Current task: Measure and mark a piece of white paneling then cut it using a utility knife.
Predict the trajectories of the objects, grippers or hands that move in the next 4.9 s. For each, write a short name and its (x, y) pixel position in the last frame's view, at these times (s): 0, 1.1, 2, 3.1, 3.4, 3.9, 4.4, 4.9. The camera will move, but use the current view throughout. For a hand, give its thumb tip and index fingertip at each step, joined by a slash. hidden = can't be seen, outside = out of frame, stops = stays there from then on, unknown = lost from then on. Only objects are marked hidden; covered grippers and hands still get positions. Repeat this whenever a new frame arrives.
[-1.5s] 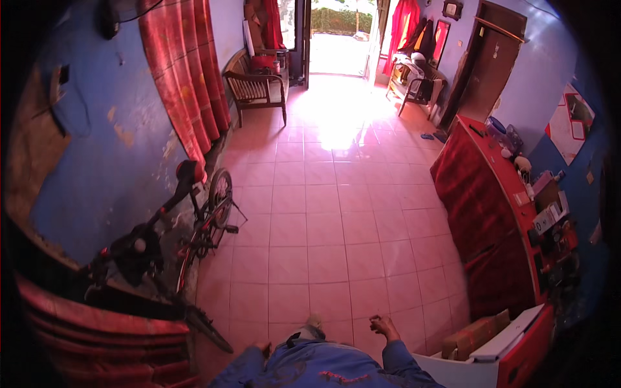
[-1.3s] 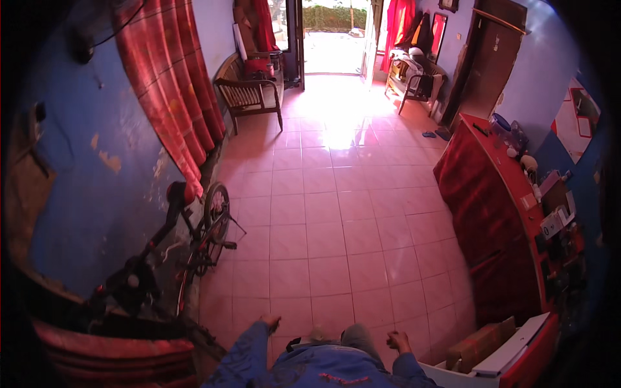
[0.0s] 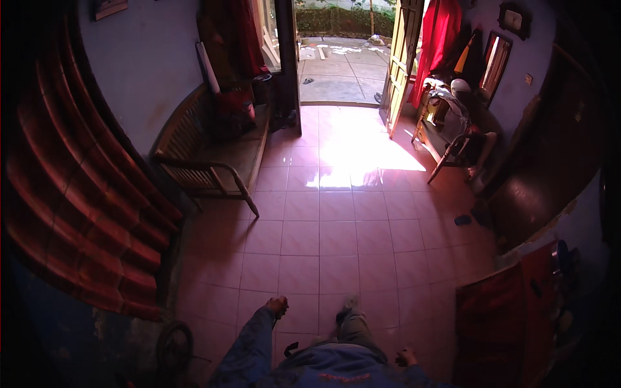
red and black tape measure: (282, 307) (304, 186) (341, 99) hidden hidden (326, 60) (327, 57) (315, 51)
left hand: (288, 301)/(287, 308) (310, 182)/(311, 186) (347, 96)/(345, 104) (334, 69)/(331, 71) (332, 67)/(329, 69) (331, 58)/(327, 62) (329, 56)/(328, 59) (317, 49)/(317, 52)
right hand: (395, 351)/(395, 352) (385, 185)/(385, 186) (364, 102)/(363, 106) (346, 67)/(347, 69) (346, 68)/(346, 70) (351, 58)/(353, 61) (346, 53)/(348, 54) (328, 48)/(330, 50)

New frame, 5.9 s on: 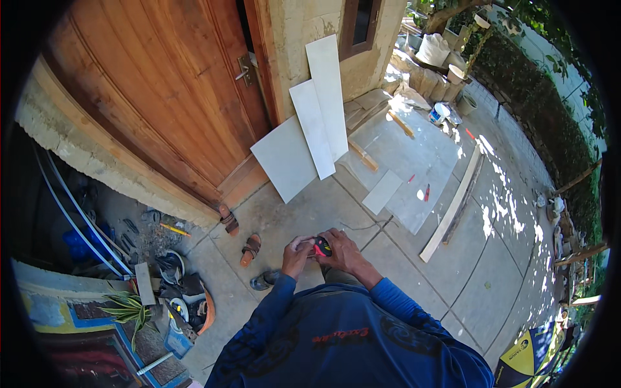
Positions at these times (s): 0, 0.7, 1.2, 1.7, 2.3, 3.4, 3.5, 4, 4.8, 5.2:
red and black tape measure: (322, 247) (333, 183) (348, 166) (352, 186) (374, 233) (382, 193) (391, 195) (406, 191) (418, 171) (419, 198)
short narrow white panel: (313, 129) (313, 129) (313, 129) (313, 129) (311, 134) (359, 167) (367, 172) (381, 176) (422, 127) (395, 148)
left hand: (310, 240)/(312, 237) (323, 182)/(317, 184) (316, 124)/(311, 124) (308, 119)/(304, 124) (297, 123)/(292, 124) (303, 157)/(304, 155) (303, 163)/(306, 159) (308, 175)/(310, 165) (395, 92)/(389, 88) (388, 88)/(385, 89)
right hand: (315, 259)/(321, 237) (331, 184)/(331, 173) (344, 168)/(344, 172) (350, 180)/(349, 187) (378, 223)/(373, 228) (393, 186)/(386, 187) (401, 188)/(395, 188) (417, 182)/(411, 183) (421, 161)/(417, 166) (414, 195)/(415, 196)

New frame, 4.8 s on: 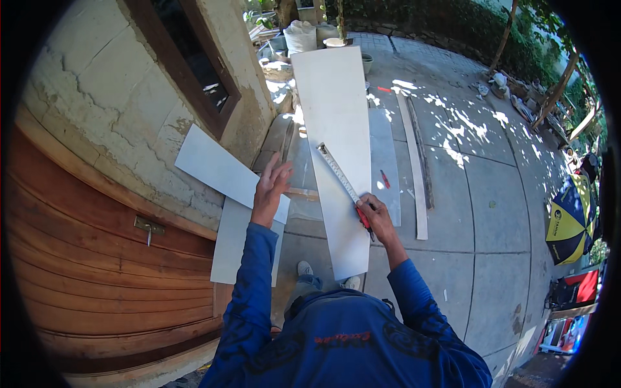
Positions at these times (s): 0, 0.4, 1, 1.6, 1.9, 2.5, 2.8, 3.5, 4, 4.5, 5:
red and black tape measure: (364, 215) (382, 236) (391, 244) (371, 250) (369, 247) (357, 255) (354, 265) (380, 217) (425, 160) (415, 178) (407, 137)
short narrow white panel: (338, 155) (325, 208) (288, 158) (259, 138) stops
long white panel: (228, 173) (228, 173) (228, 173) (228, 173) (228, 173) (226, 195) (238, 193) (344, 154) (423, 116) (376, 117) (368, 139)
left hand: (283, 172)/(275, 157) (272, 173)/(271, 166) (257, 140)/(252, 146) (241, 127)/(236, 128) (233, 126)/(229, 123) (228, 189)/(227, 184) (239, 189)/(239, 183) (293, 156)/(292, 153) (359, 160)/(359, 158) (362, 140)/(361, 150) (355, 155)/(355, 164)
right hand: (360, 203)/(359, 209) (375, 237)/(377, 236) (387, 241)/(388, 241) (371, 239)/(370, 245) (368, 235)/(367, 242) (358, 245)/(356, 251) (356, 255)/(355, 261) (391, 206)/(384, 205) (435, 146)/(428, 148) (414, 163)/(413, 170) (405, 117)/(405, 124)

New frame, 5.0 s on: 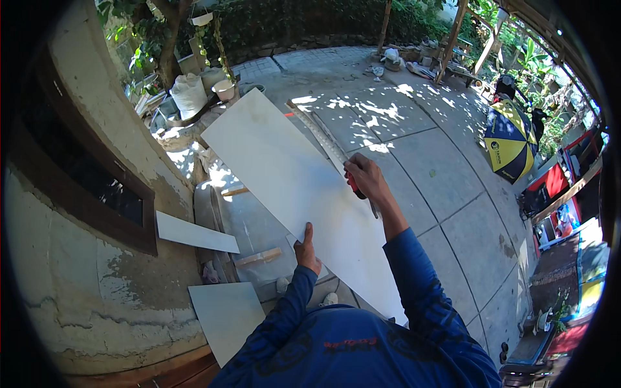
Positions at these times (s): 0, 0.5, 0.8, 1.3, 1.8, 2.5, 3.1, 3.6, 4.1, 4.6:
red and black tape measure: (355, 183) (318, 162) (313, 160) (332, 204) (415, 298) (417, 297) (416, 294) (421, 293) (424, 294) (427, 293)
long white panel: (312, 199) (299, 205) (297, 203) (293, 214) (298, 252) (311, 260) (303, 260) (303, 257) (294, 255) (293, 251)
left hand: (309, 224)/(308, 227) (312, 232)/(313, 232) (311, 231)/(313, 233) (292, 236)/(294, 237) (235, 244)/(245, 243) (237, 241)/(245, 241) (234, 249)/(243, 248) (239, 249)/(248, 248) (244, 250)/(254, 248) unknown
right hand: (347, 163)/(347, 169) (306, 145)/(307, 151) (301, 149)/(302, 154) (319, 192)/(322, 200) (406, 292)/(406, 295) (413, 294)/(415, 294) (411, 287)/(412, 286) (414, 287)/(415, 287) (417, 286)/(418, 287) (421, 286)/(420, 287)

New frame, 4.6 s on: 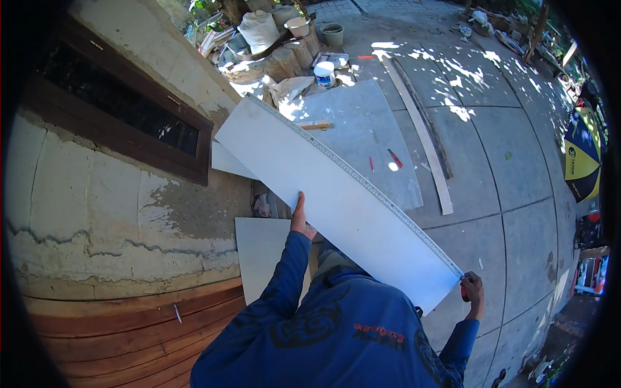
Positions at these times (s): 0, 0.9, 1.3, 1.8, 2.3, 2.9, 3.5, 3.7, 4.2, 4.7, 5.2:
red and black tape measure: (466, 288) (459, 294) (468, 301) (435, 274) (449, 265) (464, 260) (475, 258) (481, 243) (489, 209) (499, 185) (512, 190)
long white panel: (339, 205) (341, 198) (342, 182) (342, 171) (335, 181) (353, 183) (368, 153) (376, 141) (364, 107) (325, 107) (367, 154)
right hand: (463, 278)/(462, 278) (456, 283)/(456, 284) (468, 289)/(467, 290) (433, 261)/(431, 263) (450, 249)/(444, 254) (465, 247)/(460, 251) (476, 244)/(471, 249) (480, 232)/(476, 238) (485, 200)/(484, 207) (496, 176)/(497, 184) (505, 184)/(505, 190)

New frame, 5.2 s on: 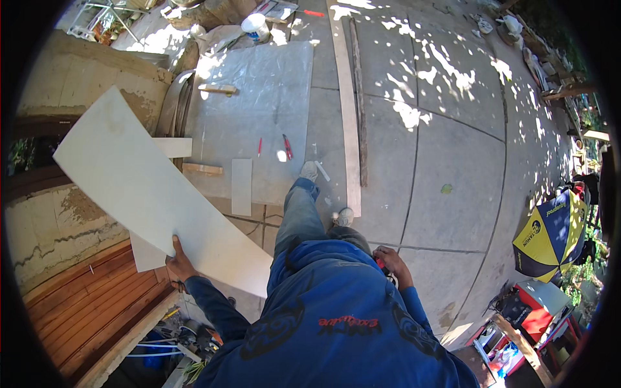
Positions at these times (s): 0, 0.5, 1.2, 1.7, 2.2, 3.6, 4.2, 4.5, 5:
red and black tape measure: (380, 263) (373, 255) (371, 214) (374, 203) (311, 227) (378, 271) (378, 178) (369, 167) (372, 157)
long white panel: (167, 199) (222, 167) (234, 142) (243, 132) (245, 110) (310, 81) (332, 100) (325, 118) (328, 126)
left hand: (175, 235)/(176, 242) (218, 203)/(213, 206) (227, 171)/(225, 177) (233, 159)/(231, 165) (230, 121)/(225, 130) (298, 81)/(294, 88) (322, 88)/(316, 96) (317, 104)/(306, 111) (323, 107)/(308, 114)
right hand: (374, 253)/(373, 257) (368, 244)/(367, 248) (366, 198)/(368, 204) (367, 188)/(371, 194) (305, 224)/(305, 225) (370, 260)/(373, 269) (375, 171)/(376, 176) (365, 162)/(368, 164) (368, 156)/(372, 155)

